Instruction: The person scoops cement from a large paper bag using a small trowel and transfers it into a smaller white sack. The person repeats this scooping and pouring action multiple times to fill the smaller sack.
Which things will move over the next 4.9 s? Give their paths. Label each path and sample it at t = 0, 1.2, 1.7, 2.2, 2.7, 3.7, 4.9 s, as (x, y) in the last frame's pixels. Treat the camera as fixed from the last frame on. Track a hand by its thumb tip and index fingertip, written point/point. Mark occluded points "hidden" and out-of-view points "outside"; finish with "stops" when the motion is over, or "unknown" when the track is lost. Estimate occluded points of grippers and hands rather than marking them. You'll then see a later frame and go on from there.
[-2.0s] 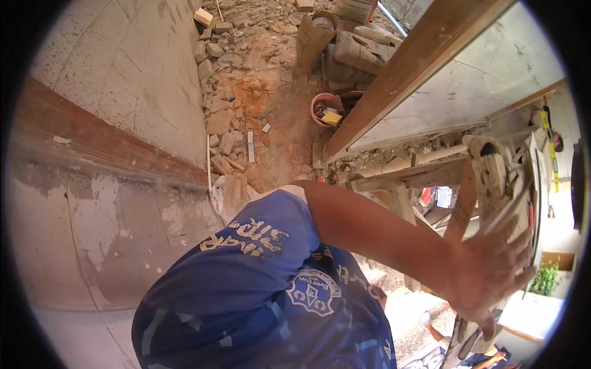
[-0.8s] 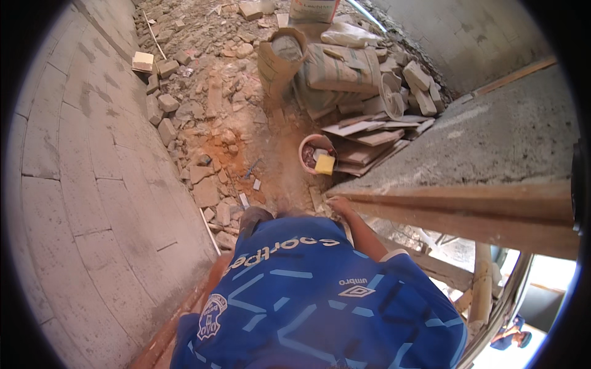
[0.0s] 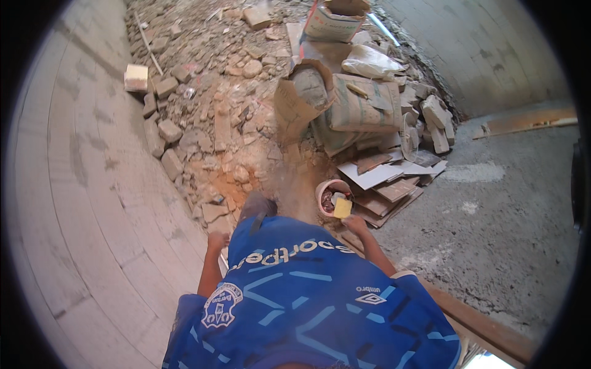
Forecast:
small white woven sack: (371, 63) (371, 63) (371, 63) (371, 63) (373, 59) (358, 28) (371, 73)
left hand: (229, 231)/(228, 236) (192, 142)/(193, 138) (255, 56)/(251, 49) (330, 63)/(334, 56) (350, 70)/(349, 66) (358, 11)/(365, 19) (364, 51)/(362, 55)
right hand: (340, 223)/(343, 223) (336, 136)/(336, 141) (294, 180)/(294, 186) (223, 165)/(219, 171) (205, 152)/(200, 158) (374, 64)/(376, 62) (399, 98)/(410, 114)

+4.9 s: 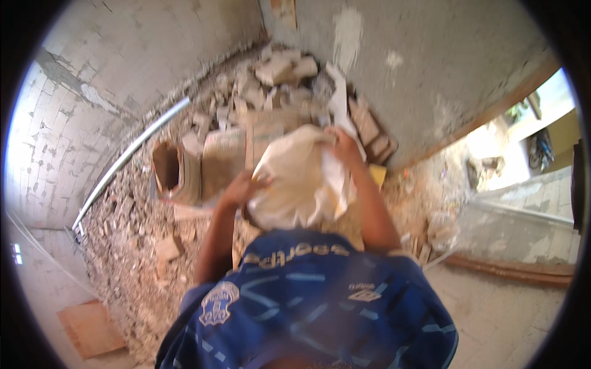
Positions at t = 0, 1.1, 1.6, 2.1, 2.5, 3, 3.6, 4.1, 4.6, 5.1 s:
small white woven sack: (297, 178) (295, 185) (252, 210) (209, 246) (213, 238) (201, 240) (210, 216) (201, 226) (208, 251) (213, 252)
left hand: (270, 184)/(268, 181) (259, 202)/(254, 196) (220, 232)/(215, 220) (191, 254)/(192, 250) (198, 257)/(201, 252) (181, 264)/(179, 248) (180, 221)/(172, 216) (171, 228)/(173, 228) (187, 271)/(195, 275) (192, 277)/(200, 279)
right hand: (317, 145)/(328, 131) (324, 167)/(324, 161) (259, 175)/(265, 163) (288, 216)/(297, 208) (238, 229)/(249, 221) (234, 221)/(232, 217) (236, 200)/(239, 194) (262, 195)/(273, 190) (270, 164)/(279, 164) (284, 169)/(286, 166)

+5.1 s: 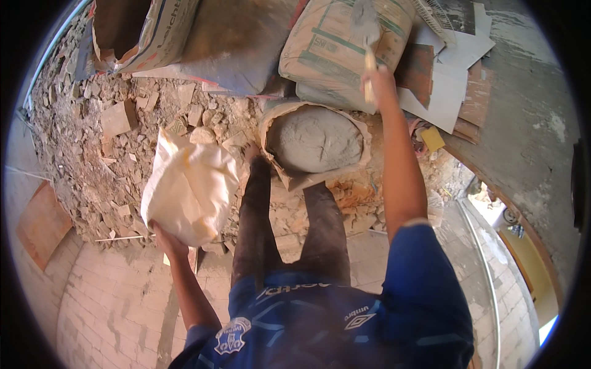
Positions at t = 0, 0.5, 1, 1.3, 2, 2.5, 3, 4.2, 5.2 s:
small white woven sack: (189, 189) (191, 170) (194, 172) (191, 175) (183, 174) (188, 178) (188, 113) (229, 52) (244, 61)
small trowel with wooden handle: (368, 44) (344, 182) (323, 157) (316, 153) (318, 153) (320, 155) (318, 159) (249, 38) (348, 149)
left hand: (151, 220)/(160, 212) (149, 207)/(163, 193) (152, 207)/(162, 195) (153, 204)/(166, 192) (139, 207)/(151, 194) (141, 204)/(155, 191) (127, 130)/(150, 115) (171, 51)/(198, 46) (205, 79)/(201, 71)
right hand: (364, 76)/(367, 70) (350, 201)/(358, 197) (326, 164)/(333, 167) (314, 161)/(320, 163) (317, 160)/(323, 162) (317, 164)/(323, 165) (329, 174)/(334, 172) (272, 50)/(276, 46) (343, 155)/(347, 160)

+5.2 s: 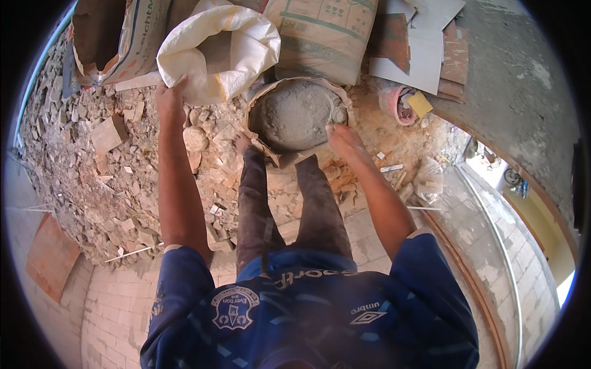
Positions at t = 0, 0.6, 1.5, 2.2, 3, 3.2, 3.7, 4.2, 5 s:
small white woven sack: (219, 53) (213, 58) (218, 57) (219, 58) (211, 42) (210, 54) (214, 58) stops
small trowel with wooden handle: (332, 118) (319, 127) (304, 118) (321, 133) (217, 31) (260, 52) (342, 124) (318, 124) (319, 131)
left hand: (185, 75)/(180, 69) (177, 70)/(177, 68) (178, 71)/(182, 71) (174, 69)/(189, 67) (160, 47)/(179, 45) (162, 62)/(180, 60) (167, 70)/(183, 68) (165, 65)/(183, 62) (171, 66)/(185, 64)
right hand: (330, 127)/(335, 132) (323, 131)/(330, 133) (315, 124)/(322, 128) (338, 150)/(340, 148) (234, 48)/(238, 40) (292, 89)/(297, 73) (343, 142)/(351, 141) (315, 132)/(323, 131) (333, 144)/(336, 153)

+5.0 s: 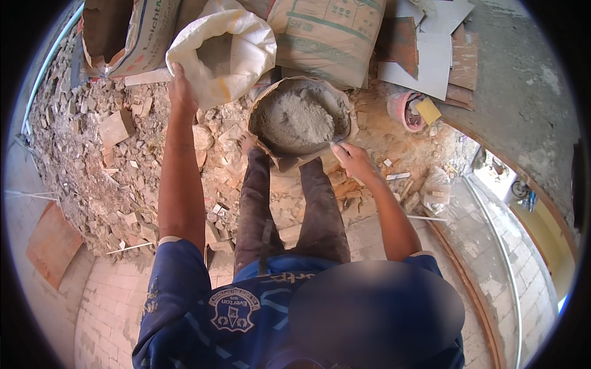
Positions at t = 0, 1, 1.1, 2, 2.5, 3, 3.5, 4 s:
small trowel with wooden handle: (321, 133) (234, 35) (252, 40) (299, 137) (299, 138) (302, 137) (322, 142) (269, 77)
right hand: (335, 147)/(339, 156) (250, 48)/(254, 43) (276, 68)/(282, 58) (301, 143)/(310, 141) (302, 144)/(308, 140) (310, 147)/(315, 144) (338, 160)/(341, 152) (286, 90)/(294, 93)

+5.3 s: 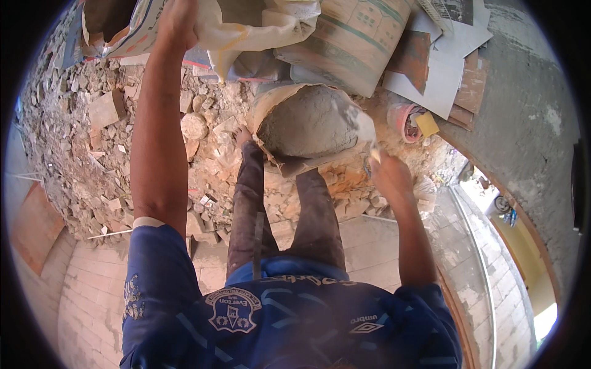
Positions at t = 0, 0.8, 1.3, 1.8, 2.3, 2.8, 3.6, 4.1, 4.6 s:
small white woven sack: (254, 26) (234, 48) (235, 48) (235, 47) (239, 40) (236, 27) (248, 26) (260, 35) (255, 38)
small trowel with wooden handle: (366, 134) (333, 125) (320, 130) (323, 138) (342, 156) (262, 30) (329, 109) (357, 148) (326, 144)
left hand: outside (183, 41)/(196, 46) (185, 41)/(197, 44) (185, 38)/(195, 42) (193, 31)/(208, 37) (197, 4)/(215, 13) (188, 9)/(202, 15) (212, 22)/(218, 32) (202, 23)/(212, 30)
right hand: (372, 160)/(378, 156) (331, 136)/(336, 137) (322, 135)/(323, 144) (331, 150)/(329, 152) (356, 175)/(352, 173) (276, 35)/(287, 51) (322, 28)/(326, 28) (368, 168)/(372, 165) (325, 152)/(329, 156)

